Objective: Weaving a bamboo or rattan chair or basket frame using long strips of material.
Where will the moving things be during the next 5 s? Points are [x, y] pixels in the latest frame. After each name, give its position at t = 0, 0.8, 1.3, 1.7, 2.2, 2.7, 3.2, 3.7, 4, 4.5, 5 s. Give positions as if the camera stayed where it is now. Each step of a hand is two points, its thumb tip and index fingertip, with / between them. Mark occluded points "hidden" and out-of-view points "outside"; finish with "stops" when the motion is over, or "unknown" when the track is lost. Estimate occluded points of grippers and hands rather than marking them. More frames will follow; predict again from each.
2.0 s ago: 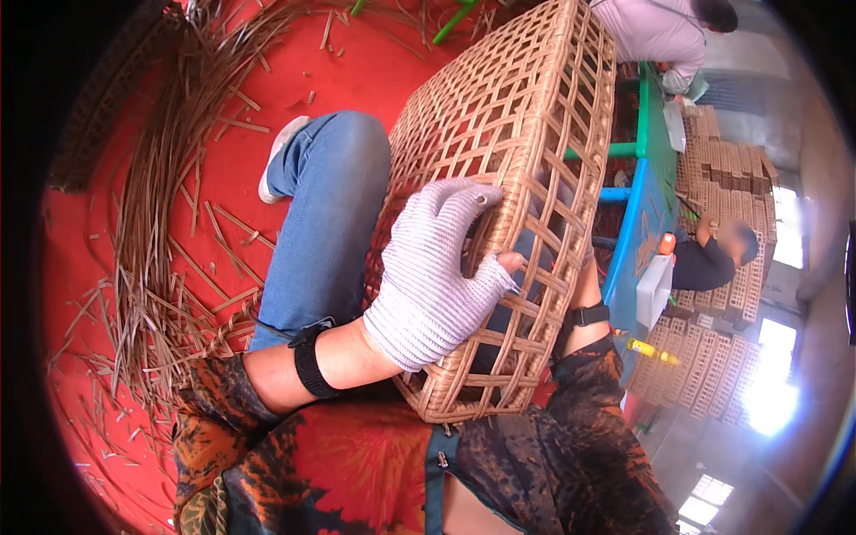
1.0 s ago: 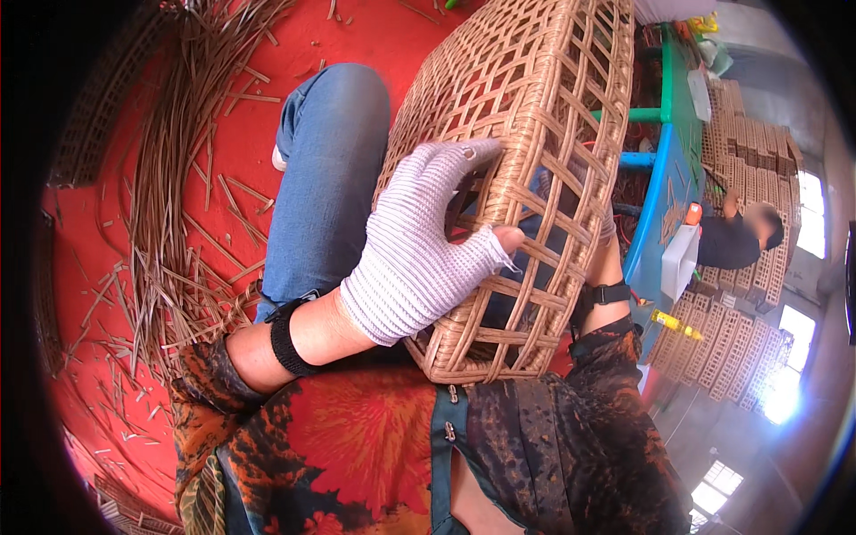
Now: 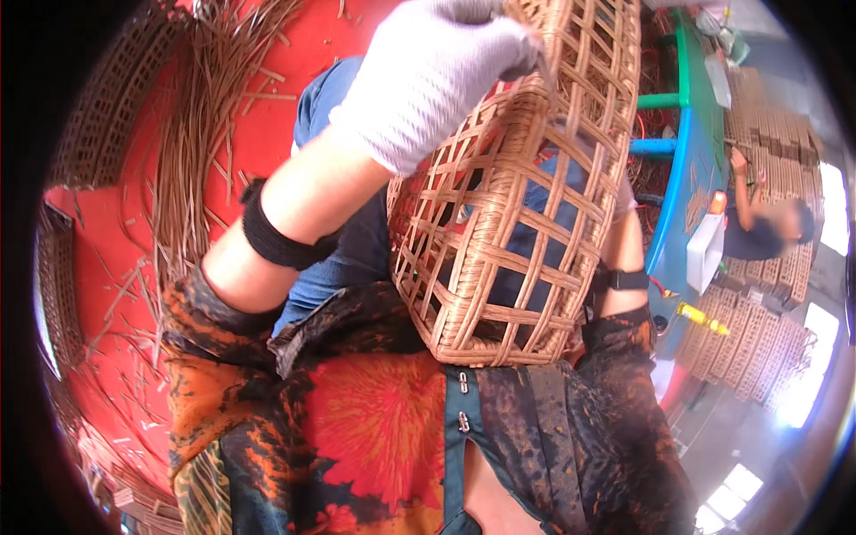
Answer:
woven rattan lattice frame: [522, 174] [513, 165] [528, 163] [540, 177] [540, 180] [531, 202] [526, 177] [533, 188] [530, 184] [539, 175] [556, 205]
long tan rattan strip: [546, 80] [619, 118] [580, 72] [581, 78] [581, 76] [563, 119] [562, 89] [571, 96] [551, 101] [567, 86] [611, 99]
left hand: [527, 40]/[521, 43] [482, 103]/[502, 106] [498, 115]/[514, 110] [513, 117]/[532, 117] [518, 105]/[529, 104] [541, 112]/[533, 116] [550, 72]/[533, 87] [555, 67]/[545, 78] [531, 81]/[553, 95] [487, 144]/[514, 123] [551, 185]/[518, 129]
right hand: [597, 128]/[584, 121] [687, 35]/outside [641, 60]/[600, 32] [637, 65]/[588, 44] [647, 55]/[606, 36] [615, 101]/[578, 86] [639, 78]/[584, 60] [633, 86]/[589, 71] [590, 88]/[551, 76] [613, 71]/[581, 42] [692, 100]/[674, 94]

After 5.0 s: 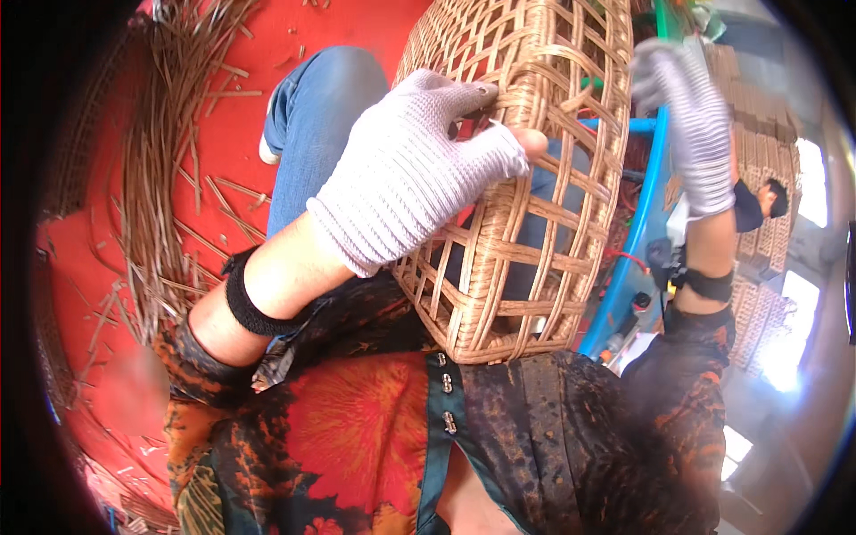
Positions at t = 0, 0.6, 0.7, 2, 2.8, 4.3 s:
woven rattan lattice frame: [522, 167] [411, 169] [393, 161] [302, 160] [314, 153] [299, 156]
long tan rattan strip: [572, 56] hidden hidden [288, 138] [284, 125] [293, 124]
left hand: [514, 145]/[478, 95] [361, 137]/[375, 118] [337, 132]/[359, 108] [215, 173]/[215, 143] [242, 154]/[231, 140] [254, 154]/[238, 117]
right hand: [657, 58]/[638, 54] [519, 123]/[506, 111] [498, 109]/[490, 98] [382, 167]/[368, 152] [308, 125]/[305, 119] [314, 118]/[308, 109]

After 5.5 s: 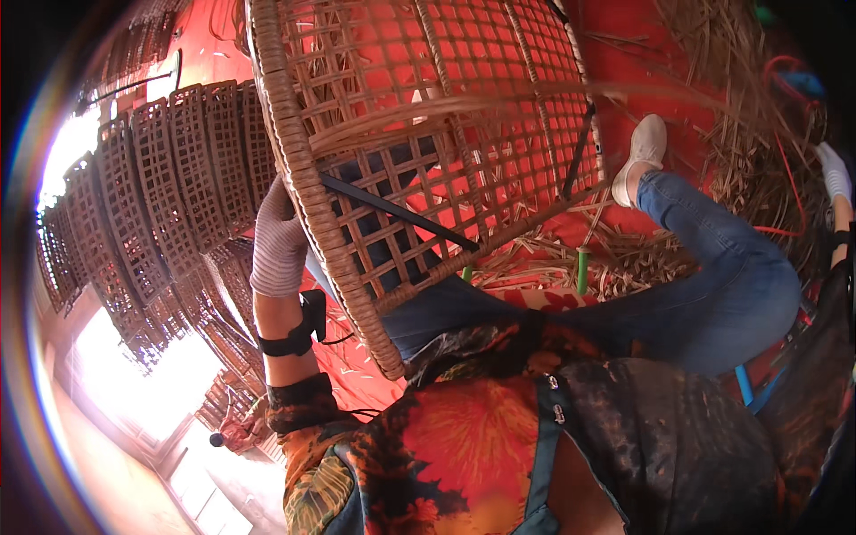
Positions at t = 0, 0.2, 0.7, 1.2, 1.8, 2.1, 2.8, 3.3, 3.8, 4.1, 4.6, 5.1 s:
woven rattan lattice frame: [421, 140] [437, 124] [412, 131] [419, 135] [416, 74] [442, 2] outside outside outside outside outside outside
long tan rattan strip: [495, 100] [508, 77] [432, 104] [461, 56] [508, 13] [633, 48] outside [466, 33] [452, 1] outside [441, 15] [437, 15]
long tan rattan strip: hidden hidden hidden hidden hidden hidden hidden hidden [609, 56] [609, 56] [609, 56] [548, 39]
left hand: [322, 196]/[308, 169] [325, 186]/[311, 146] [328, 168]/[316, 151] [328, 177]/[313, 139] [265, 113]/[272, 70] [281, 56]/outside [281, 95]/outside [257, 86]/[265, 3] [246, 91]/outside [234, 108]/[239, 29] [220, 121]/[218, 38] [206, 126]/[206, 45]
right hand: [811, 148]/[815, 137] [738, 62]/[737, 43] [431, 92]/[426, 87] [584, 31]/[574, 18] [660, 46]/[657, 35] [700, 91]/[703, 94] outside outside outside [549, 41]/[557, 34] [555, 113]/[565, 109] [545, 45]/[549, 47]

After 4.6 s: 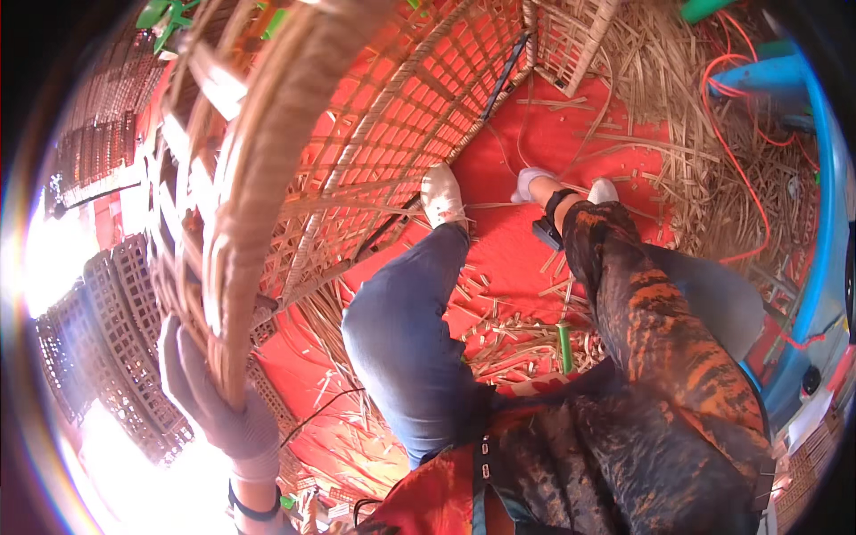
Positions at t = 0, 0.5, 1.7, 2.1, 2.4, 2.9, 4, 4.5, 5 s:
woven rattan lattice frame: [348, 127] [347, 128] [331, 149] [279, 318] [340, 379] [342, 457] [235, 449] stops
long tan rattan strip: [368, 207] [364, 203] [324, 198] hidden hidden hidden hidden hidden hidden
long tan rattan strip: [502, 147] [494, 129] [498, 152] [539, 198] [513, 421] hidden [512, 522] [389, 472] [363, 421]
left hand: [216, 379]/[176, 327] [209, 392]/[172, 346] [185, 343]/[145, 274] [221, 345]/[188, 307] [257, 365]/[228, 352] [305, 422]/[263, 432] [300, 479]/[269, 462] [273, 398]/[273, 396] [289, 336]/[300, 334]
right hand: [516, 200]/[526, 190] [494, 128]/[499, 127] [514, 180]/[519, 180] [603, 258]/[606, 260] [563, 501]/[584, 476] unknown

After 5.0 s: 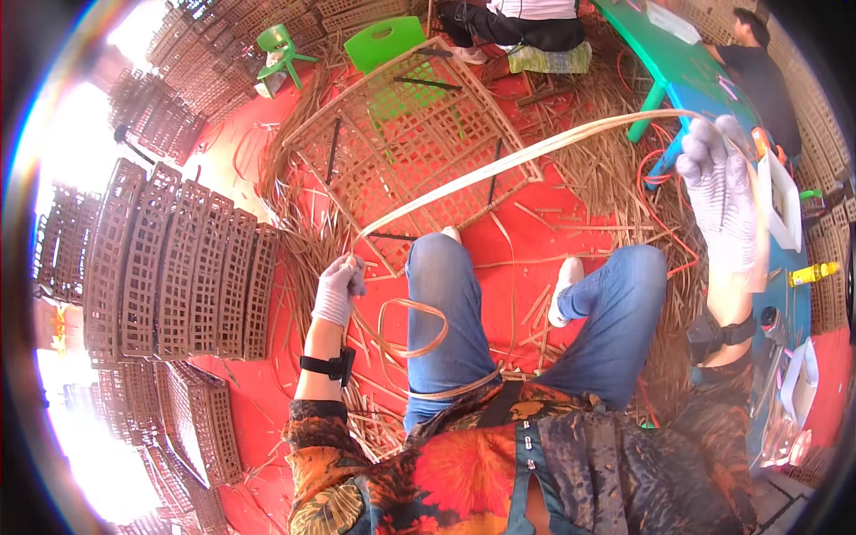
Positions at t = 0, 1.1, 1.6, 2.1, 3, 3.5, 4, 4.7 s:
woven rattan lattice frame: [408, 150] [420, 144] [436, 85] [505, 190] [534, 223] [526, 194] [531, 188] [513, 238]
long tan rattan strip: hidden [383, 174] [398, 142] hidden hidden hidden hidden hidden
long tan rattan strip: [468, 181] [490, 193] [525, 214] [542, 258] [554, 296] [518, 288] [526, 272] [509, 171]
left hand: [352, 260]/[360, 264] [343, 109]/[329, 97] [361, 125]/[357, 89] [446, 307]/[446, 251] [489, 213]/[501, 187] [476, 173]/[490, 148] [493, 165]/[507, 144] [494, 145]/[498, 143]
right hand: [745, 155]/[714, 122] [540, 197]/[539, 200] [544, 182]/[540, 188] [533, 194]/[530, 183] [547, 207]/[533, 201] [533, 192]/[520, 181] [523, 178]/[504, 169] [538, 206]/[541, 189]

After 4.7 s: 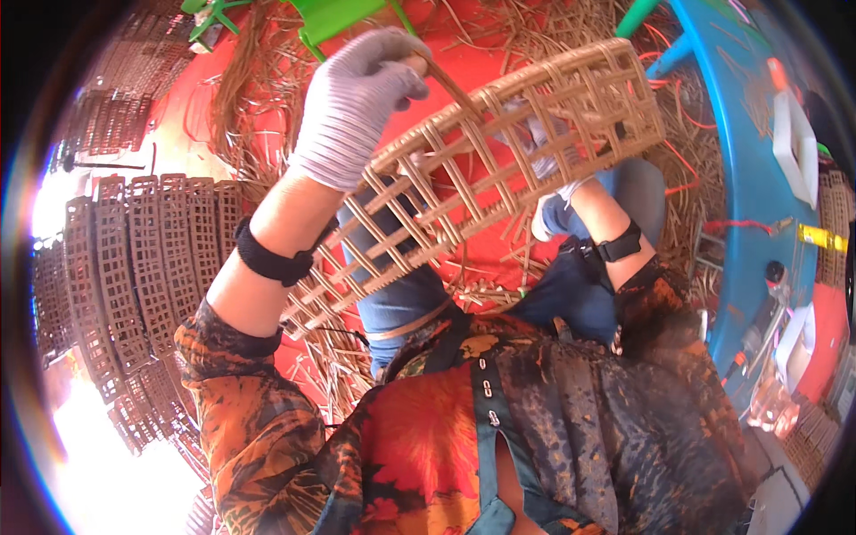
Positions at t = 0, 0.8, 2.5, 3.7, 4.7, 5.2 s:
woven rattan lattice frame: [468, 167] [451, 218] [458, 195] [441, 198] [435, 197] [435, 193]
long tan rattan strip: [452, 88] [508, 133] [477, 131] [459, 127] [446, 109] [430, 65]
left hand: [415, 63]/[424, 59] [435, 151]/[434, 126] [449, 119]/[444, 104] [450, 120]/[438, 106] [433, 102]/[431, 98] outside/[375, 1]
right hand: [500, 122]/[503, 101] [536, 154]/[528, 162] [491, 131]/[486, 151] [475, 131]/[482, 150] [458, 118]/[467, 124] [479, 67]/[479, 50]

